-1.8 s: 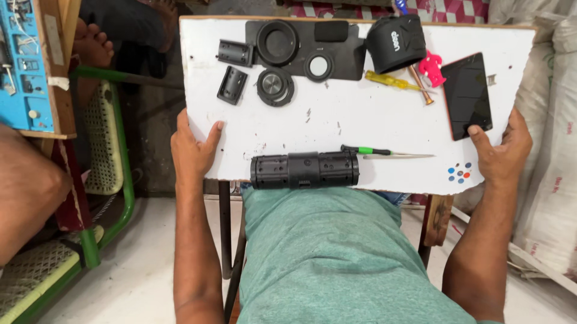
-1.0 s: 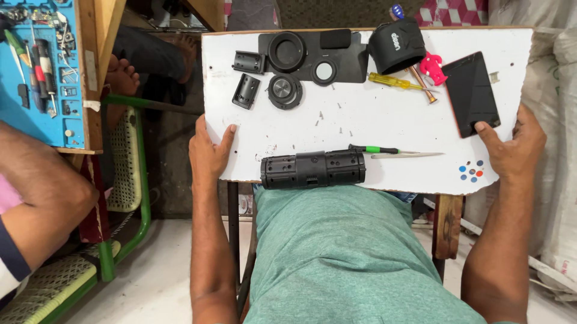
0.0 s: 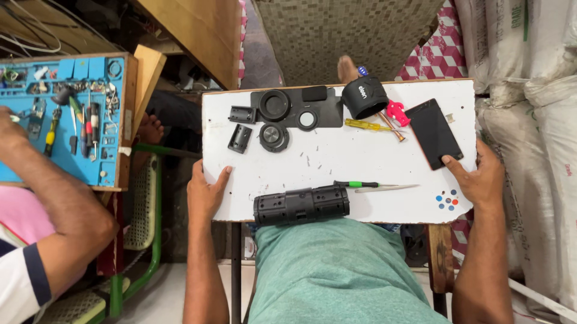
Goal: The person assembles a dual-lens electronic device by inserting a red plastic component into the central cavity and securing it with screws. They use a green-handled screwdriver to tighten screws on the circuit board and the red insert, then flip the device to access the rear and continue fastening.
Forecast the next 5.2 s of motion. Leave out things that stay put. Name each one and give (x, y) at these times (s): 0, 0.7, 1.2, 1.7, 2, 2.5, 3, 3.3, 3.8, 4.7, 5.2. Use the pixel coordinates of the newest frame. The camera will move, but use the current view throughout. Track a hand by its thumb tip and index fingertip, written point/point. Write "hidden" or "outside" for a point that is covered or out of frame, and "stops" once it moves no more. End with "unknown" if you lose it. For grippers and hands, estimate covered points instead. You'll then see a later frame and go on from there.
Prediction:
white work board: (341, 151) (333, 149) (330, 153) (339, 154) (339, 154) (338, 156) (327, 157) (324, 157) (327, 151) (317, 157) (336, 151)
left hand: (234, 160)/(209, 151) (221, 165)/(198, 158) (229, 155)/(200, 146) (225, 156)/(184, 138) (227, 133)/(183, 114) (223, 142)/(180, 126) (222, 148)/(172, 130) (228, 143)/(174, 126) (238, 145)/(180, 130) (229, 171)/(190, 149) (248, 153)/(205, 131)
right hand: (444, 157)/(458, 138) (448, 149)/(465, 128) (446, 157)/(465, 140) (468, 157)/(481, 144) (474, 135)/(503, 116) (440, 138)/(477, 108) (432, 137)/(463, 105) (433, 138)/(473, 106) (439, 135)/(478, 106) (431, 152)/(458, 137) (438, 149)/(466, 133)

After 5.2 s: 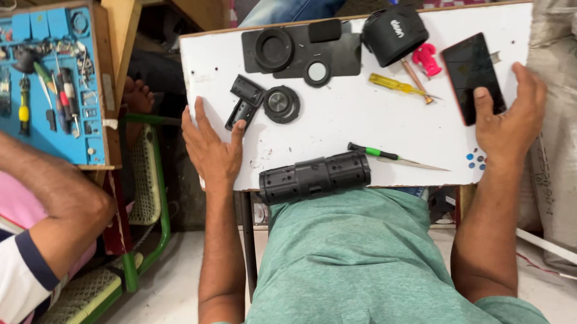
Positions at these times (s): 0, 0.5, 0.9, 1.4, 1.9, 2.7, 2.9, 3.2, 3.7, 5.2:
white work board: (357, 103) (337, 121) stops
black cylindrical speaker body with red panel: (315, 177) (315, 177) (319, 182) (300, 165) (303, 155) (308, 145) (310, 145) (311, 143) (312, 144) (269, 152)
left hand: (249, 112)/(195, 87) (294, 193)/(264, 128) (306, 216)/(306, 162) (292, 199)/(281, 151) (299, 187)/(282, 141) (301, 177)/(285, 132) (303, 176)/(288, 131) (304, 175)/(290, 130) (306, 177)/(291, 131) (257, 182)/(245, 144)
right hand: (478, 96)/(514, 72) (402, 159)/(419, 129) (377, 152)/(384, 137) (377, 212)/(384, 203) (383, 207)/(385, 201) (387, 203)/(376, 196) (390, 200)/(382, 190) (390, 204)/(380, 197) (385, 182)/(384, 183) (327, 146)/(343, 135)

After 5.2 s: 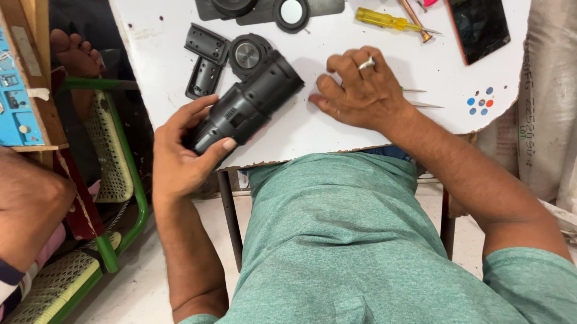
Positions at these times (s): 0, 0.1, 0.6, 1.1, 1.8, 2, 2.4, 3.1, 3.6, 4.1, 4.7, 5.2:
black cylindrical speaker body with red panel: (243, 108) (231, 109) (259, 135) (193, 93) (237, 97) (278, 118) (324, 138) (319, 115) (311, 124) (244, 134) (277, 138) (297, 133)
left hand: (233, 144)/(214, 99) (223, 147)/(203, 103) (241, 169)/(231, 123) (174, 140)/(160, 103) (220, 146)/(202, 99) (263, 160)/(251, 110) (294, 173)/(289, 104) (279, 151)/(249, 90) (263, 145)/(246, 98) (182, 144)/(188, 126) (218, 135)/(218, 122) (264, 171)/(243, 143)
right hand: (311, 98)/(330, 84) (313, 84)/(331, 72) (339, 37)/(352, 36) (354, 100)/(364, 90) (302, 74)/(324, 46) (339, 108)/(351, 53) (359, 155)/(358, 102) (352, 137)/(363, 82) (354, 153)/(358, 103) (465, 114)/(470, 108) (426, 126)/(432, 127) (387, 113)/(388, 111)

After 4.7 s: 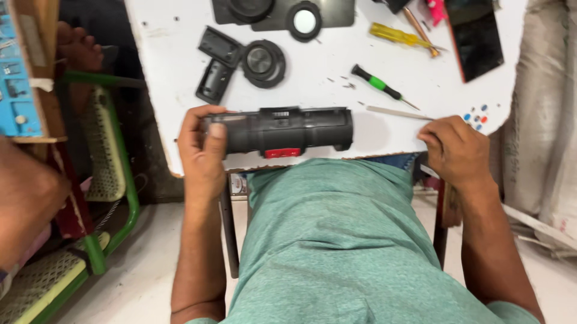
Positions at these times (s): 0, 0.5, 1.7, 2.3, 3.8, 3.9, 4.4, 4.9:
black cylindrical speaker body with red panel: (279, 131) (300, 126) (312, 144) (310, 147) (292, 129) (285, 130) (292, 128) (295, 127)
yellow screwdriver: (402, 38) (402, 38) (402, 38) (402, 38) (402, 38) (402, 38) (406, 34) (443, 29)
left hand: (222, 124)/(221, 113) (265, 163)/(246, 132) (288, 176)/(274, 135) (286, 179)/(271, 131) (240, 130)/(246, 119) (232, 131)/(240, 121) (239, 121)/(248, 121) (241, 120)/(248, 112)
right hand: (420, 129)/(427, 130) (385, 113)/(386, 111) (389, 128)/(388, 125) (398, 117)/(398, 110) (370, 87)/(368, 73) (354, 83)/(354, 69) (410, 49)/(414, 32) (426, 41)/(436, 32)

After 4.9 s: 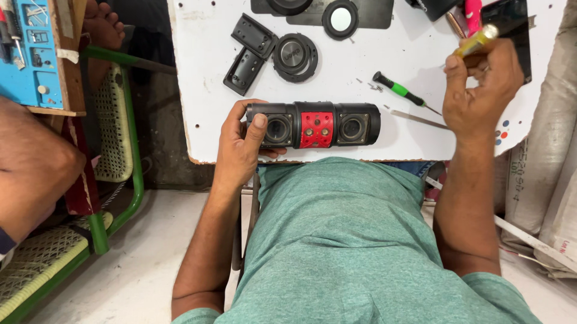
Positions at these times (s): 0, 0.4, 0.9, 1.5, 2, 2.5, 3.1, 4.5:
black cylindrical speaker body with red panel: (314, 125) (309, 127) (281, 127) (284, 126) (285, 125) (290, 123) (302, 116) (306, 126)
yellow screwdriver: (472, 43) (519, 53) (556, 129) outside (551, 131) (540, 129) (543, 138) (420, 76)
left hand: (263, 113)/(268, 106) (259, 116)/(263, 109) (232, 119)/(241, 112) (237, 113)/(246, 107) (239, 108)/(248, 106) (244, 107)/(252, 103) (256, 99)/(260, 93) (262, 109)/(266, 99)
right hand: (453, 53)/(464, 46) (511, 62)/(515, 51) (575, 125)/(556, 122) outside/(564, 134) (511, 131)/(520, 125) (498, 131)/(513, 126) (503, 137)/(517, 125) (401, 81)/(411, 70)

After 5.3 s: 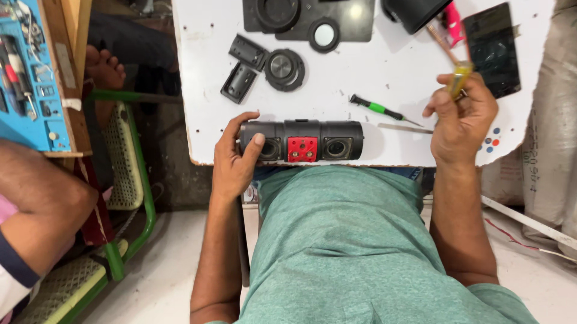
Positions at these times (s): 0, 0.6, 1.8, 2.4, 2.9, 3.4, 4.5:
black cylindrical speaker body with red panel: (301, 141) (308, 149) (201, 150) (225, 150) (275, 150) (309, 149) (315, 149)
yellow screwdriver: (458, 83) (384, 132) (465, 95) (400, 278) (492, 181) (458, 107) (365, 159)
left hand: (261, 136)/(257, 118) (263, 131)/(267, 124) (136, 166)/(163, 153) (162, 158)/(194, 149) (219, 145)/(235, 140) (257, 136)/(268, 134) (268, 134)/(275, 133)
right hand: (439, 94)/(441, 84) (362, 143)/(433, 120) (448, 100)/(495, 75) outside (443, 191)/(447, 168) (443, 115)/(467, 93) (355, 168)/(393, 149)

